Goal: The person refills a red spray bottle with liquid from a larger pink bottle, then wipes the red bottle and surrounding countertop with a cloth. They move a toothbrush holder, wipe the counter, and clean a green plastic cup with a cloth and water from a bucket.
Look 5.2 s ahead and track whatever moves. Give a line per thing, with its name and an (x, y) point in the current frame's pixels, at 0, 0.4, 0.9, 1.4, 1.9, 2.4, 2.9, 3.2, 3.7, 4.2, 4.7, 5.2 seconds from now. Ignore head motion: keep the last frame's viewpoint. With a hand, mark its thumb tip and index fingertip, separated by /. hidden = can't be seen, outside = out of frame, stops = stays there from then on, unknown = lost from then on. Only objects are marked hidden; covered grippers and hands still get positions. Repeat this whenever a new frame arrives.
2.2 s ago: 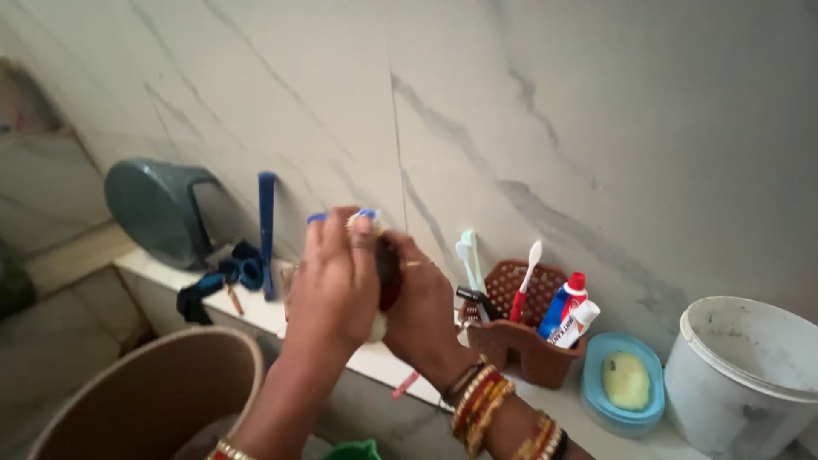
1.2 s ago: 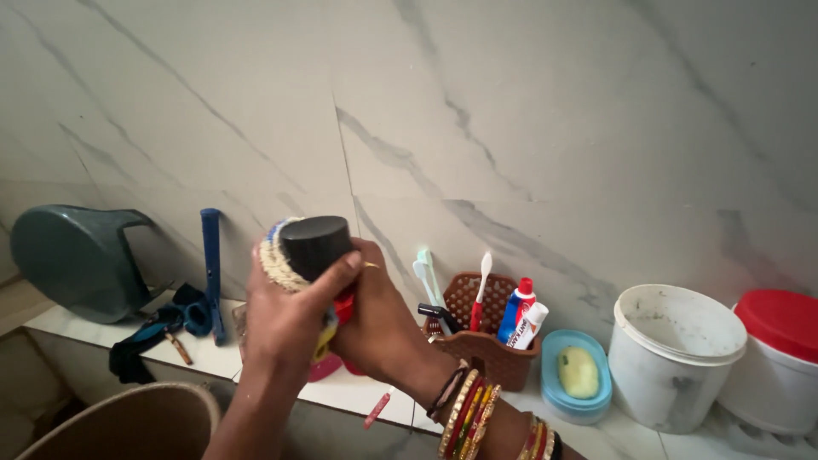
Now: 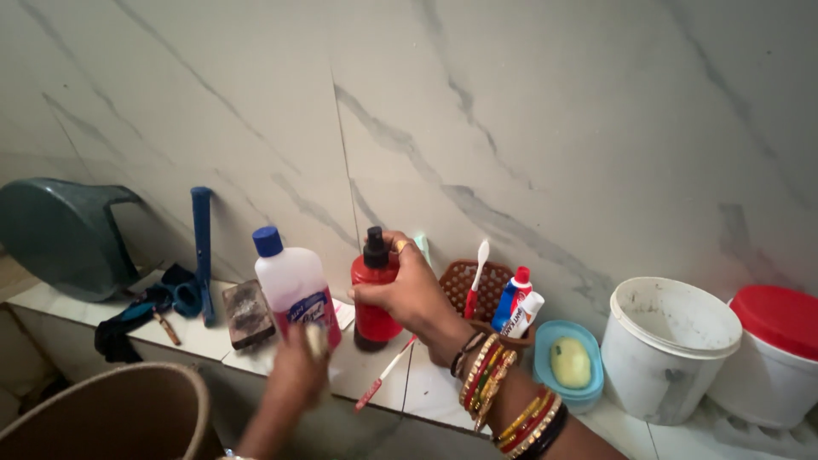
red spray bottle: (376, 296) (364, 269) (345, 279) (321, 354) (351, 349) (345, 297) (348, 313) (349, 321) (381, 296) (383, 285) (375, 309) (405, 341)
cream, yellow and blue cloth: (314, 340) (338, 283) (286, 281) (239, 275) (234, 285) (276, 272) (271, 261) (248, 264) (260, 301) (340, 356) (316, 376) (316, 376)
black spray nozzle with tube: (374, 248) (374, 219) (335, 197) (306, 221) (272, 251) hidden hidden hidden (357, 217) (368, 222) (344, 260) (356, 290)
left hand: (329, 348)/(303, 326) (378, 318)/(319, 223) (316, 243)/(321, 223) (300, 273)/(317, 219) (323, 264)/(334, 258) (349, 258)/(300, 271) (339, 262)/(313, 187) (321, 243)/(330, 230) (254, 259)/(280, 262) (342, 348)/(349, 344) (338, 278)/(345, 237) (406, 305)/(373, 285)
right hand: (352, 290)/(371, 243) (337, 243)/(361, 220) (351, 221)/(361, 193) (295, 388)/(337, 212) (370, 358)/(281, 293) (308, 335)/(327, 209) (314, 336)/(330, 197) (345, 352)/(325, 203) (390, 291)/(363, 198) (370, 283)/(382, 213) (362, 327)/(373, 226) (399, 367)/(371, 293)

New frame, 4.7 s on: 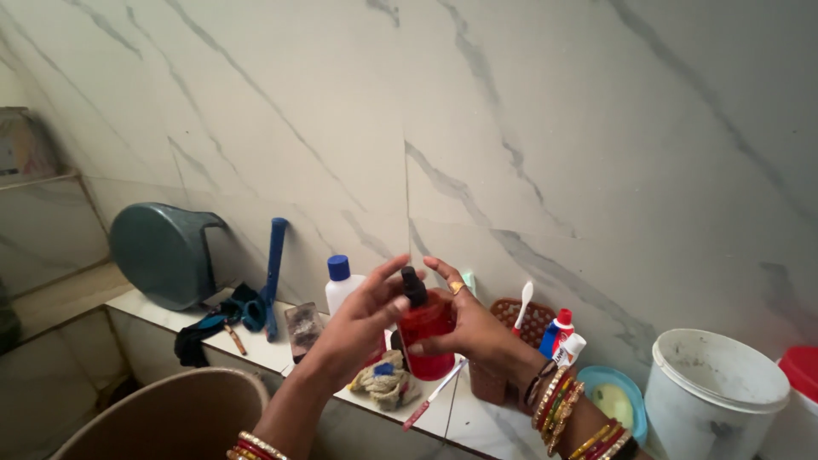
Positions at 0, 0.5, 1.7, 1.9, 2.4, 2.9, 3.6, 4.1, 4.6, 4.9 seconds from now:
red spray bottle: (428, 335) (458, 367) (484, 417) (477, 413) (477, 409) (473, 403) stops
black spray nozzle with tube: (413, 286) (425, 313) (481, 364) (475, 356) (434, 323) (367, 330) (387, 375) (429, 382) stops
large bottle of pink cleaner: (345, 300) (345, 300) (345, 300) (345, 300) (345, 300) (345, 300) (345, 300) (360, 312) (346, 315) (373, 272)
blue screw cap: (339, 267) (339, 267) (339, 267) (339, 267) (339, 267) (339, 267) (339, 267) (337, 265) (326, 267) (331, 193)
left hand: (397, 302)/(405, 267) (459, 333)/(427, 312) (477, 379)/(475, 356) (478, 355)/(449, 347) (438, 310)/(418, 314) (354, 317)/(360, 325) (406, 377)/(393, 373) (354, 319)/(303, 301) (347, 329)/(317, 319) (359, 277)/(345, 264)
right hand: (416, 349)/(429, 259) (451, 389)/(426, 319) (479, 435)/(472, 379) (468, 430)/(473, 375) (494, 400)/(487, 348) (475, 351)/(466, 331) (468, 337)/(460, 321) (421, 338)/(419, 322) (389, 340)/(389, 313) (391, 308)/(403, 255)

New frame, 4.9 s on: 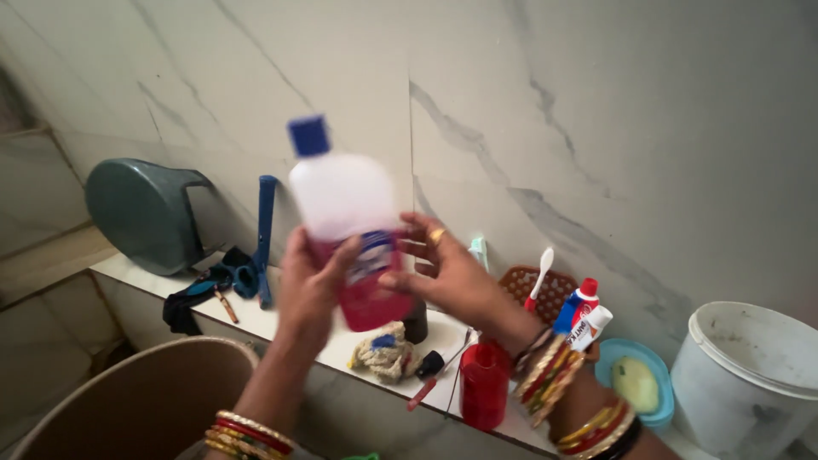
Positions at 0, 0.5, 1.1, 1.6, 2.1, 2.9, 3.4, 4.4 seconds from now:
large bottle of pink cleaner: (351, 236) (515, 329) (557, 347) (597, 347) (596, 349) (593, 355) (612, 355) (606, 366)
blue screw cap: (308, 137) (466, 209) (471, 229) (499, 240) (496, 254) (484, 265) (439, 225) (415, 215)
left hand: (350, 242)/(335, 227) (453, 208)/(475, 170) (503, 227)/(469, 194) (492, 241)/(478, 199) (499, 233)/(476, 221) (492, 215)/(453, 261) (466, 219)/(444, 217) (444, 207)/(424, 207)
right hand: (387, 277)/(401, 217) (505, 335)/(491, 272) (523, 346)/(513, 278) (560, 345)/(543, 276) (564, 351)/(545, 279) (562, 359)/(527, 278) (575, 359)/(554, 290) (584, 384)/(560, 312)

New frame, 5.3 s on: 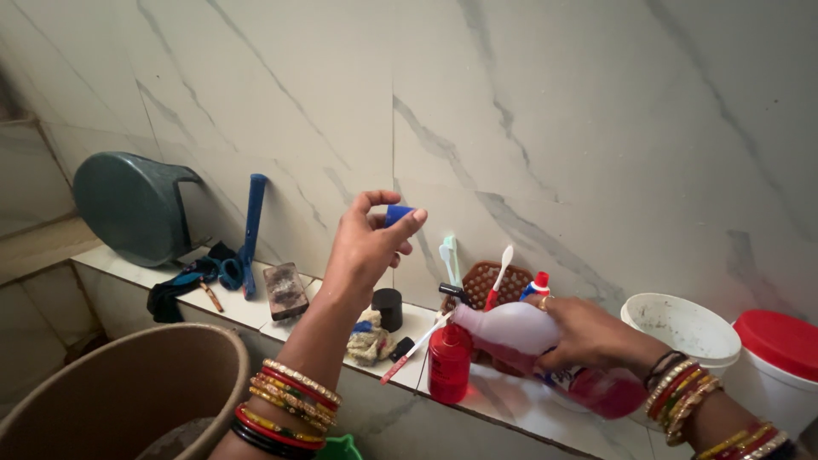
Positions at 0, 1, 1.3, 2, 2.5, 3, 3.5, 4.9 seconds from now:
large bottle of pink cleaner: (547, 349) (454, 305) (413, 317) (391, 292) (392, 284) (360, 313) (359, 307) (295, 283)
blue screw cap: (400, 217) (394, 209) (346, 210) (336, 189) (359, 176) (304, 199) (301, 195) (274, 231)
left hand: (422, 214)/(401, 204) (404, 225)/(402, 167) (381, 206)/(380, 164) (351, 185)/(348, 152) (313, 183)/(312, 153) (347, 194)/(346, 162) (351, 181)/(333, 167) (304, 276)/(278, 263)
right hand: (535, 369)/(519, 308) (445, 318)/(440, 255) (409, 330)/(403, 262) (376, 299)/(383, 239) (378, 291)/(389, 229) (348, 329)/(350, 258) (337, 319)/(344, 255) (356, 267)/(359, 233)

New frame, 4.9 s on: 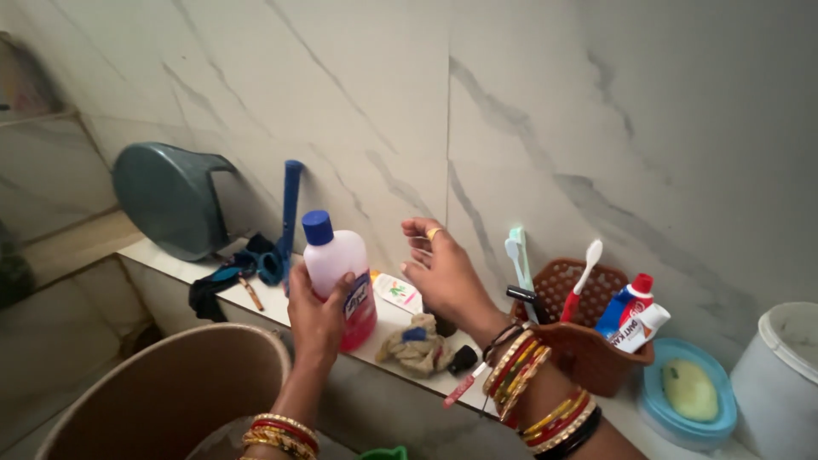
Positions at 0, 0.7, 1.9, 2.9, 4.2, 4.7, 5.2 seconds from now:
black spray nozzle with tube: (463, 360) (463, 360) (515, 246) (526, 353) (535, 359) (529, 357) (529, 353)
left hand: (350, 274)/(322, 260) (421, 331)/(433, 318) (501, 266)/(481, 220) (521, 403)/(499, 342) (538, 411)/(509, 340) stops
right hand: (405, 264)/(408, 227) (466, 291)/(454, 271) (505, 273)/(494, 228) (534, 355)/(514, 338) (524, 354)/(517, 329) (515, 351)/(533, 333) (539, 354)/(525, 325)

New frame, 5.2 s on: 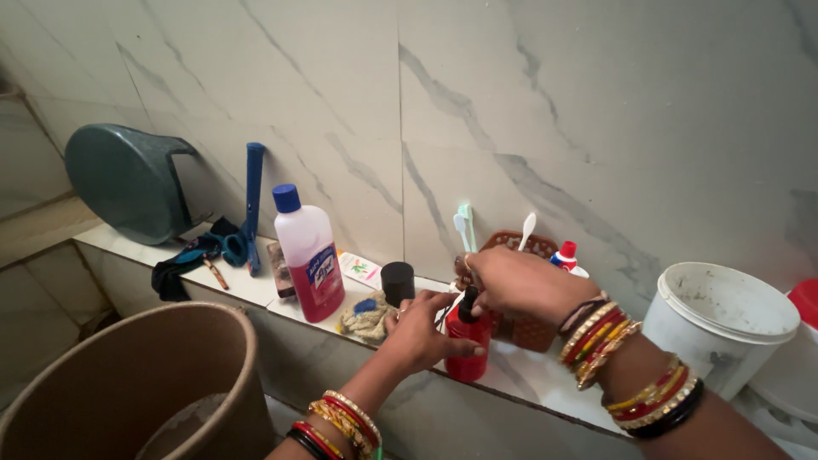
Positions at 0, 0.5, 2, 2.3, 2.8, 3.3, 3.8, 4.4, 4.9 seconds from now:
cream, yellow and blue cloth: (367, 318) (367, 318) (367, 318) (367, 318) (367, 318) (367, 318) (367, 318) (381, 317) (344, 300)
black cylindrical cap: (397, 281) (397, 281) (397, 281) (397, 281) (397, 281) (397, 281) (397, 281) (397, 281) (419, 283)
left hand: (478, 357)/(457, 301) (481, 357)/(455, 300) (476, 357)/(461, 306) (476, 359)/(458, 299) (479, 358)/(462, 303) (459, 361)/(454, 297) (419, 323)/(429, 309) (377, 329)/(381, 314) (418, 313)/(409, 272)
right hand: (478, 305)/(468, 281) (473, 306)/(461, 286) (458, 282)/(486, 302) (456, 307)/(483, 293) (454, 316)/(471, 295) (452, 329)/(468, 296) (459, 359)/(479, 304) (456, 364)/(478, 288) (456, 368)/(476, 297)

